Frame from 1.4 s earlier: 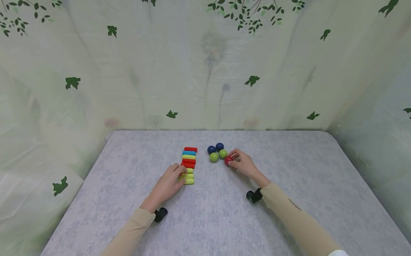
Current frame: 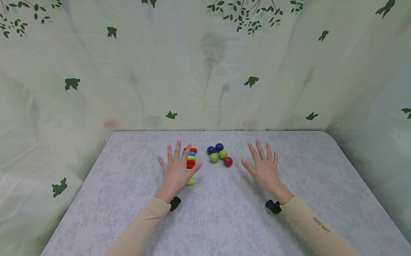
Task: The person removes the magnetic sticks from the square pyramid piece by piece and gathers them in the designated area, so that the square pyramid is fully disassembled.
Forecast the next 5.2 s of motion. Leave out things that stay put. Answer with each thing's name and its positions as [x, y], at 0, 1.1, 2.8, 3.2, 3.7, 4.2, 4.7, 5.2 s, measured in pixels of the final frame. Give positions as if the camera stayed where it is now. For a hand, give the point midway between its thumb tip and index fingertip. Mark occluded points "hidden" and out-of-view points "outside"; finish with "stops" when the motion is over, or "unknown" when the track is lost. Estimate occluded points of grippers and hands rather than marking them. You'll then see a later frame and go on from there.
red magnetic ball: [228, 161] [228, 161] [228, 161] [221, 168] [224, 166] [232, 167] stops
green magnetic ball: [214, 158] [214, 158] [214, 158] [214, 158] [208, 163] [208, 165] [207, 167] [209, 169]
yellow-green magnetic stick: [189, 171] [189, 171] [200, 180] [202, 170] [200, 168] [222, 166] [216, 168] [219, 171]
yellow-green magnetic stick: [190, 182] [190, 182] [207, 189] [221, 181] [226, 177] [235, 178] [228, 180] [230, 180]
left hand: [190, 154] [187, 157] [201, 181] [201, 170] [200, 165] [215, 167] [204, 169] [207, 172]

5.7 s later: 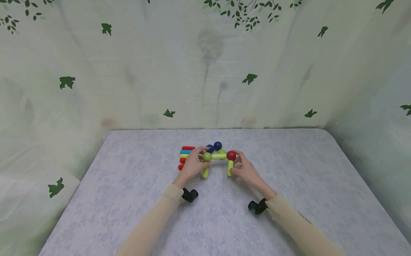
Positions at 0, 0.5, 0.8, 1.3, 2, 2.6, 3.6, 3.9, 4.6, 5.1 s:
red magnetic ball: [231, 156] [233, 137] [228, 137] [231, 155] [232, 164] [227, 165] stops
green magnetic ball: [207, 157] [210, 133] [204, 134] [208, 156] [209, 164] [205, 165] stops
green magnetic ball: [222, 152] [222, 152] [222, 152] [231, 180] [233, 187] [229, 188] stops
dark blue magnetic ball: [210, 148] [210, 148] [203, 150] [205, 178] hidden hidden [203, 189] stops
dark blue magnetic ball: [218, 146] [218, 146] [218, 146] [218, 146] [218, 146] [218, 146] [219, 146] [217, 155] [231, 157] [231, 160]
red magnetic stick: [188, 148] [188, 148] [188, 148] [188, 148] [188, 148] [188, 148] [186, 152] [195, 145] [212, 149] [213, 154]
light blue magnetic stick: [186, 152] [186, 152] [186, 152] [186, 152] [186, 152] [186, 152] [190, 161] [193, 153] [205, 157] [208, 163]
red magnetic stick: [183, 160] [183, 160] [183, 160] [183, 160] [183, 160] [183, 160] [188, 166] [197, 162] [224, 159] [225, 160]
red magnetic stick: [181, 167] [181, 167] [181, 167] [181, 167] [218, 185] [217, 188] stops
yellow-green magnetic stick: [219, 156] [220, 135] [215, 135] [219, 155] [220, 164] stops
yellow-green magnetic stick: [205, 171] [210, 143] [203, 142] [207, 167] [209, 169] hidden [204, 177] stops
yellow-green magnetic stick: [231, 169] [231, 145] [225, 145] [231, 167] [233, 175] [228, 176] stops
left hand: [205, 155] [207, 132] [199, 134] [200, 157] [209, 184] [208, 182] [186, 162] [194, 153] [209, 158] [207, 163]
right hand: [225, 159] [227, 140] [221, 140] [226, 158] [226, 166] [221, 163] [211, 149] [203, 159] [217, 159] [219, 161]

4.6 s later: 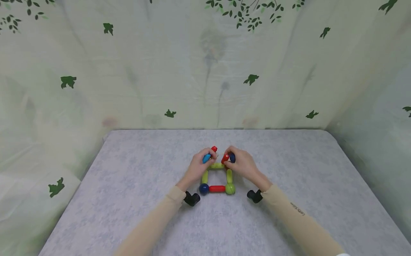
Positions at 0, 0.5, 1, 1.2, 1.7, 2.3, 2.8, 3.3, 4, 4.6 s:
dark blue magnetic ball: [232, 158] [232, 161] [237, 160] [235, 164] [233, 174] [229, 155] [218, 171] [219, 172] [220, 171] hidden
red magnetic stick: [213, 150] [214, 155] [217, 157] [221, 164] [227, 179] [226, 180] [227, 180] [227, 180] [224, 182] hidden
light blue magnetic stick: [207, 158] [209, 164] [207, 167] [209, 174] [209, 178] [211, 181] [213, 181] [216, 183] [213, 182] hidden
red magnetic stick: [225, 159] [227, 160] [227, 162] [227, 162] [227, 162] [227, 162] [226, 166] [226, 169] hidden hidden
left hand: [210, 159] [208, 164] [212, 169] [215, 175] [209, 176] [211, 172] [214, 169] [216, 175] [216, 173] unknown
right hand: [218, 159] [220, 162] [218, 159] [217, 162] [220, 178] [216, 156] [207, 168] [215, 172] [215, 172] unknown

